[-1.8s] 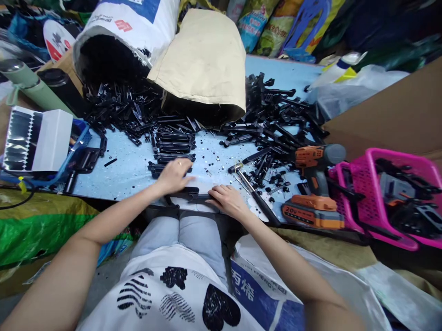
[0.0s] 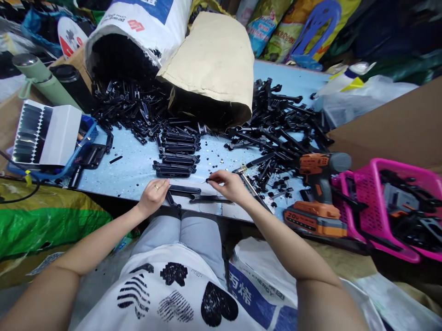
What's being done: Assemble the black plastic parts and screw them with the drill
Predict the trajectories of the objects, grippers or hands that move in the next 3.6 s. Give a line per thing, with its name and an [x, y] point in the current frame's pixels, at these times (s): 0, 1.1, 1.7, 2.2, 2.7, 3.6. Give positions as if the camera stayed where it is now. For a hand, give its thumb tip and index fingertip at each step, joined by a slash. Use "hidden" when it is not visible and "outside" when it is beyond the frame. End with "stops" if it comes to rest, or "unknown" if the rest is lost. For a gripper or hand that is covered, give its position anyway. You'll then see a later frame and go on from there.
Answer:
long black plastic arm: [211, 199] [211, 199] [211, 199] [211, 199] [211, 199] [206, 206]
left hand: [169, 188]/[173, 183] [196, 203]/[195, 190] [189, 179]/[194, 177] [191, 197]/[195, 185] [178, 201]/[173, 205] [188, 204]/[191, 192]
right hand: [211, 181]/[209, 180] [202, 204]/[197, 192] [181, 209]/[185, 201] [177, 204]/[181, 202] [170, 198]/[163, 188] [206, 209]/[217, 204]

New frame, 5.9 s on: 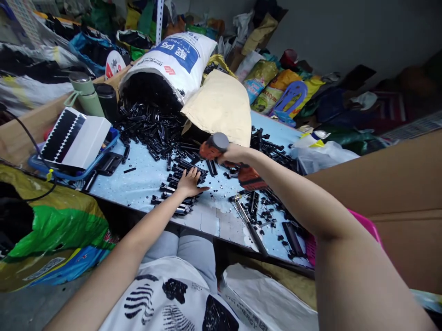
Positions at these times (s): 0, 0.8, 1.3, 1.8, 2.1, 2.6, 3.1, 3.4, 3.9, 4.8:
orange and gray cordless drill: hidden [207, 152] [200, 163] [191, 177] [185, 186] [216, 174] [239, 164] [242, 170] [238, 183] [231, 206]

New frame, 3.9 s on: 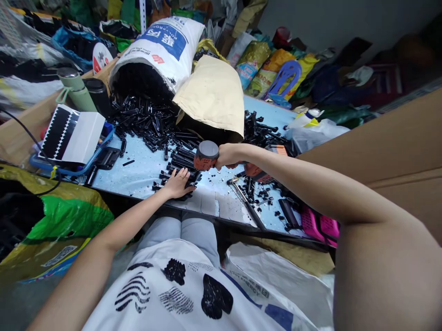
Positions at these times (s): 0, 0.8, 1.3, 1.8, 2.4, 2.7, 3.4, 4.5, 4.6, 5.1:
orange and gray cordless drill: [231, 160] [227, 176] [241, 197] [288, 196] [292, 192] stops
bunch of assembled black plastic parts: [178, 173] [178, 173] [178, 173] [178, 173] [181, 176] [180, 176] [169, 208] hidden hidden hidden
left hand: [196, 187]/[191, 173] [185, 200]/[184, 183] [186, 199]/[188, 186] [185, 196]/[185, 192] [165, 195]/[163, 193] [173, 201]/[172, 207] [161, 211]/[156, 204] [65, 196]/[12, 175] [122, 184]/[92, 161] [142, 109]/[130, 108]
right hand: [217, 171]/[220, 168] [211, 189]/[212, 185] [227, 205]/[224, 197] [276, 182]/[279, 184] [197, 158]/[193, 152] [190, 161]/[186, 152] [163, 203]/[158, 191] [123, 189]/[126, 184] [154, 196]/[155, 192] [214, 203]/[214, 200]

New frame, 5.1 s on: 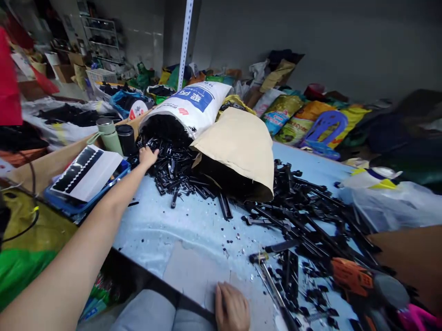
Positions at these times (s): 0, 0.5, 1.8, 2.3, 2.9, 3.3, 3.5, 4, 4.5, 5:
small hammer with black grip: [275, 291] [275, 291] [275, 291] [275, 291] [254, 250] [249, 280] stops
tan paper sack: [236, 152] [236, 152] [250, 146] [242, 148] stops
left hand: [159, 151]/[148, 148] [162, 163]/[159, 158] [219, 145]/[213, 139] [194, 201]/[194, 189] [186, 233]/[189, 217] [172, 252]/[177, 233] [179, 266]/[185, 247] [181, 278]/[186, 258] [187, 285]/[192, 265] [177, 277]/[181, 260]
right hand: [221, 294]/[220, 289] [221, 287]/[220, 287] [240, 167]/[248, 165] [229, 205]/[231, 199] [262, 221]/[267, 231] [315, 294]/[315, 290] [323, 309]/[317, 302] [321, 312]/[312, 293] outside outside/[349, 316]

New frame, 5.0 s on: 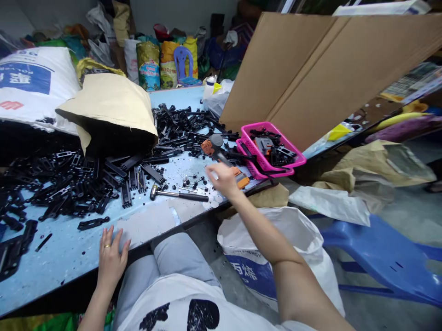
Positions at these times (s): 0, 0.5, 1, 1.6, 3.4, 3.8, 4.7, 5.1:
wide ribbed black plastic piece: hidden hidden hidden hidden [236, 161] [207, 147] [113, 195] [113, 235]
narrow black plastic link: hidden hidden hidden hidden hidden hidden [23, 212] [62, 223]
left hand: [129, 240]/[125, 229] [119, 243]/[113, 233] [120, 241]/[113, 232] [119, 242]/[112, 234] [113, 241]/[106, 233] [109, 222]/[96, 210] [43, 207]/[40, 210] [53, 219]/[57, 213]
right hand: [209, 169]/[206, 166] [195, 180]/[200, 178] [200, 175]/[202, 172] [179, 169]/[180, 162] [231, 163]/[234, 157] [193, 169]/[190, 157] [113, 199]/[110, 192] [116, 240]/[107, 231]

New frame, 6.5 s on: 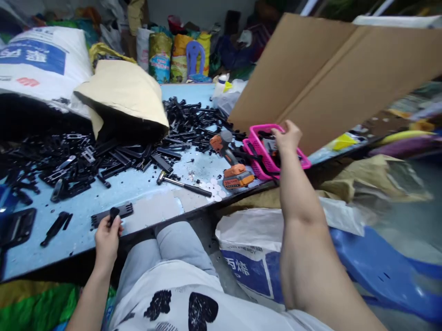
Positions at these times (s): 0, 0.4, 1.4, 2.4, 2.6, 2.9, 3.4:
wide ribbed black plastic piece: [110, 216] [107, 216] [152, 196] [146, 206] [145, 202] [146, 200] [144, 197]
narrow black plastic link: [113, 216] [91, 229] [116, 211] [126, 210] [130, 209] [131, 206] [129, 200]
left hand: [119, 216]/[115, 216] [96, 227]/[96, 225] [115, 211]/[116, 202] [130, 210]/[131, 199] [131, 211]/[134, 200] [132, 209]/[134, 197] [129, 202]/[130, 189]
right hand: [274, 126]/[282, 123] [112, 219]/[105, 205] [146, 205]/[149, 187] [139, 202]/[135, 192] [141, 209]/[134, 196] [143, 207]/[135, 192] [138, 205]/[133, 186]

